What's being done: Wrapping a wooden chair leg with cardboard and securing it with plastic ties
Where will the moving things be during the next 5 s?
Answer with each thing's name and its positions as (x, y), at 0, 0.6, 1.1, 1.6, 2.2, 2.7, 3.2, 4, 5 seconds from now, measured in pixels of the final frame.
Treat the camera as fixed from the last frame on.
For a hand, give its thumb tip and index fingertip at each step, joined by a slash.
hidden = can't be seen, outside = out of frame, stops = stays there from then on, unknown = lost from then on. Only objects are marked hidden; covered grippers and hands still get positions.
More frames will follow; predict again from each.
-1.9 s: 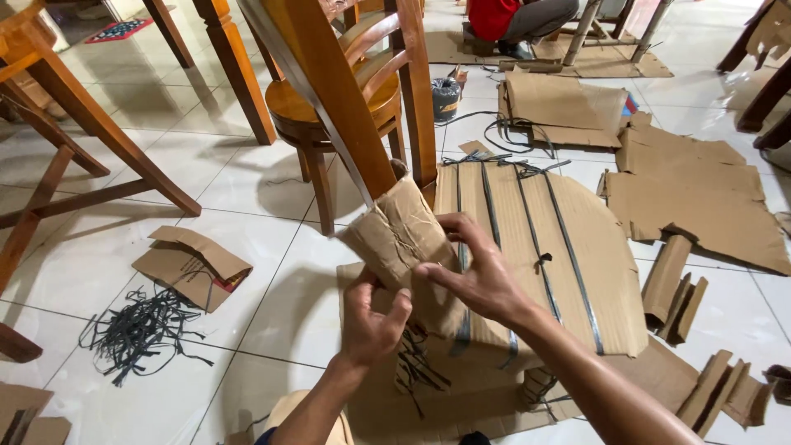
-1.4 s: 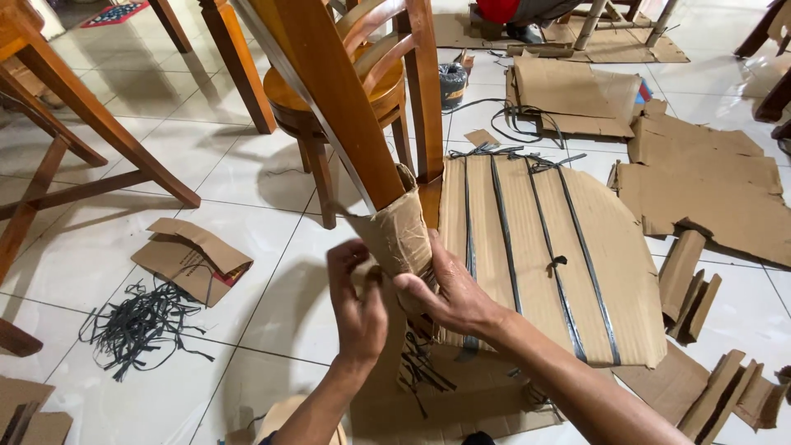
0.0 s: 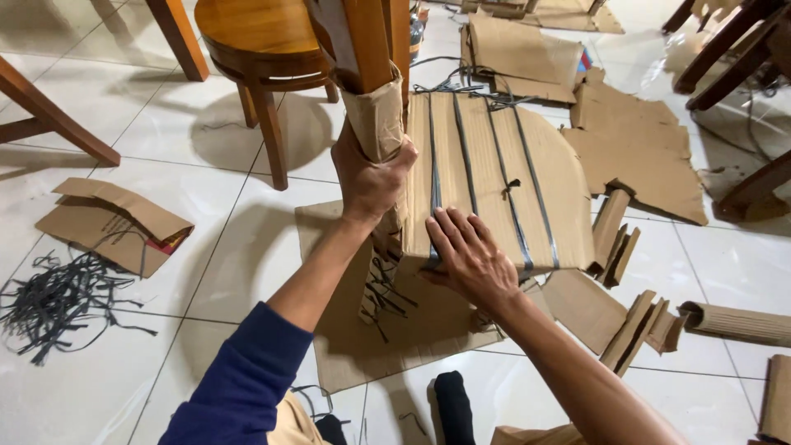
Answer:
left hand: (411, 139)/(393, 120) (417, 142)/(397, 120) (423, 155)/(391, 126) (420, 164)/(387, 133) (418, 165)/(386, 133) (415, 87)/(388, 68) (416, 94)/(389, 78) (404, 97)/(393, 112) (400, 99)/(393, 123)
right hand: (433, 279)/(429, 220) (414, 208)/(434, 164) (368, 203)/(383, 161) (367, 205)/(376, 167) (362, 199)/(371, 158) (367, 210)/(378, 160) (346, 176)/(358, 172) (347, 182)/(362, 172) (352, 184)/(365, 172)

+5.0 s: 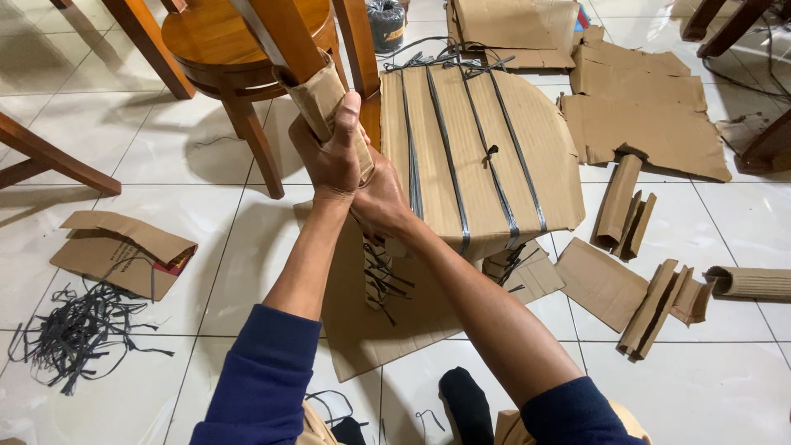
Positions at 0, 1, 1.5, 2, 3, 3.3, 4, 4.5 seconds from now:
left hand: (351, 88)/(350, 114) (353, 92)/(350, 112) (353, 102)/(354, 111) stops

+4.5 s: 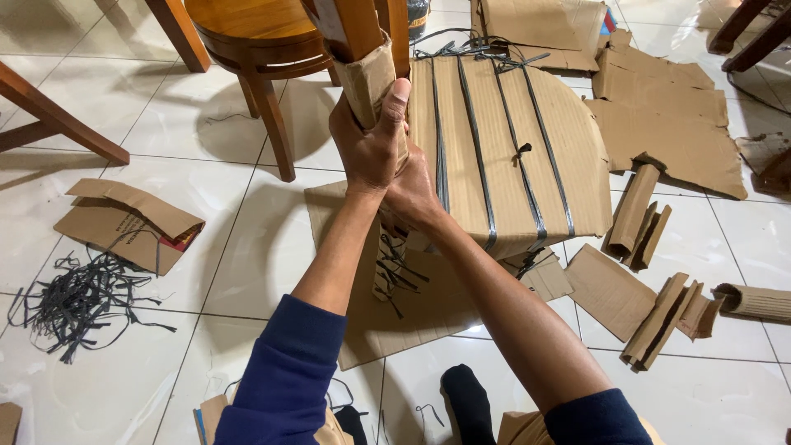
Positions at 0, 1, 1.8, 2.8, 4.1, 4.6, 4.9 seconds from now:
curled cardboard sleeve: (372, 101) (392, 125) stops
black plastic tie: hidden hidden outside outside (368, 193) (306, 195) (316, 190)
left hand: (403, 88)/(397, 96) (397, 182)/(360, 157) outside outside (369, 201)/(365, 199) (305, 203)/(305, 200) (309, 201)/(312, 198)
right hand: (357, 175)/(366, 143) (445, 245)/(449, 205) outside (553, 389)/(523, 377) outside unknown

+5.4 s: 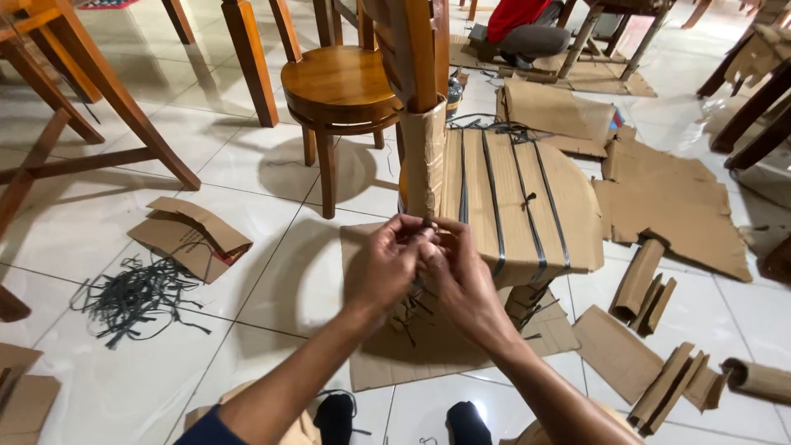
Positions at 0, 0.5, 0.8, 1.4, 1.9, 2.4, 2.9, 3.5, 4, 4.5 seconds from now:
black plastic tie: (424, 229) (510, 158) (460, 93) (397, 109) (399, 121) (398, 110) (388, 118) (387, 164) (409, 160) (427, 173)
left hand: (428, 237)/(428, 228) (433, 159)/(397, 137) (431, 157)/(418, 145) (438, 174)/(410, 152) (448, 168)/(427, 156) (442, 170)/(427, 150) (399, 127)/(402, 126) (404, 162)/(404, 159) (411, 162)/(411, 162) (431, 178)/(433, 173)
right hand: (423, 247)/(432, 221) (506, 176)/(505, 172) (438, 132)/(443, 125) (397, 147)/(406, 139) (397, 147)/(404, 137) (417, 128)/(423, 134) (414, 131)/(420, 142) (447, 148)/(435, 146) (457, 151)/(442, 143) (427, 163)/(415, 154)

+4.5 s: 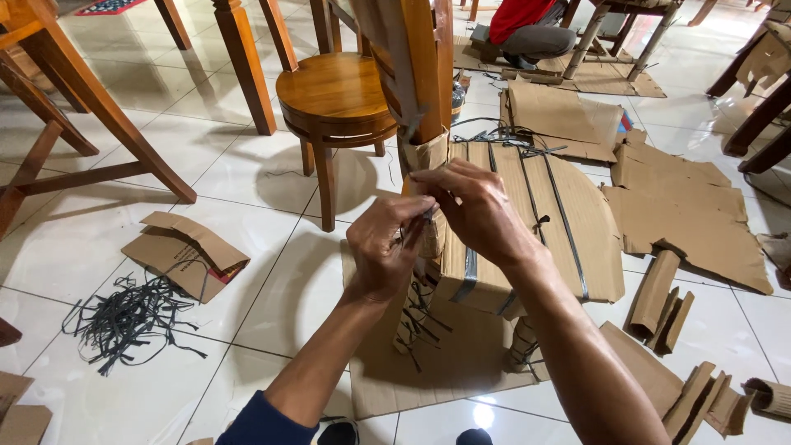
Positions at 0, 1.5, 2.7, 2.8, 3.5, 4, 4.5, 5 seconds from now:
black plastic tie: (428, 208) (430, 171) (426, 173) (427, 173) (432, 176) (431, 164) (425, 183) (432, 182)
left hand: (433, 208)/(434, 203) (410, 180)/(418, 190) (401, 177)/(402, 180) (412, 179)/(408, 174) (425, 189)/(415, 200) (410, 181)/(407, 199) (420, 184)/(425, 196) (430, 191)/(425, 185)
right hand: (428, 190)/(414, 181) (450, 170)/(449, 174) (470, 137)/(459, 153) (474, 135)/(460, 152) (483, 129)/(459, 149) (473, 141)/(480, 107) (438, 176)/(436, 199) (435, 211)/(430, 213)

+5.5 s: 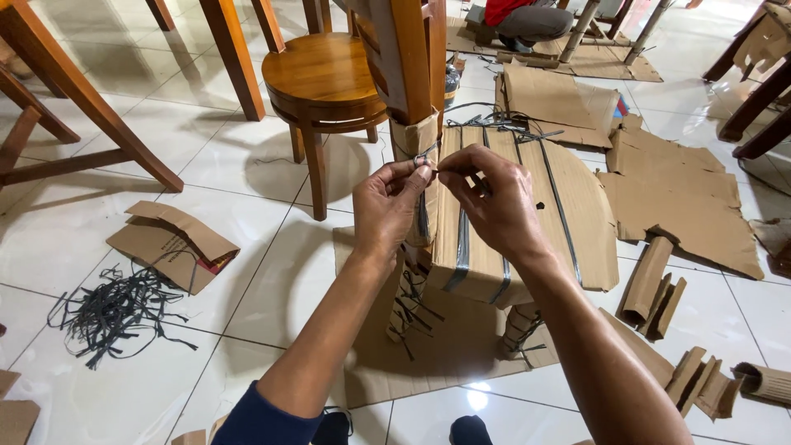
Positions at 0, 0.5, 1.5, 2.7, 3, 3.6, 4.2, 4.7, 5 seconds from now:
curled cardboard sleeve: (418, 167) (418, 167) (418, 167) (418, 167) (410, 182) (418, 226) (425, 180) stops
black plastic tie: (336, 409) (336, 409) (336, 409) (336, 409) (336, 409) (336, 409) (309, 386) outside (411, 428)
left hand: (429, 172)/(423, 164) (423, 177)/(419, 165) (416, 175)/(415, 157) (387, 191)/(369, 172) (380, 217)/(367, 188) (299, 358)/(303, 346) (299, 419)/(302, 418) (305, 367)/(309, 369) (363, 298)/(371, 291)
right hand: (443, 175)/(442, 166) (426, 157)/(430, 153) (429, 180)/(423, 162) (458, 155)/(442, 166) (406, 208)/(420, 185) (415, 214)/(433, 192) (446, 248)/(457, 212) (420, 338)/(414, 328) (401, 301)/(389, 323)

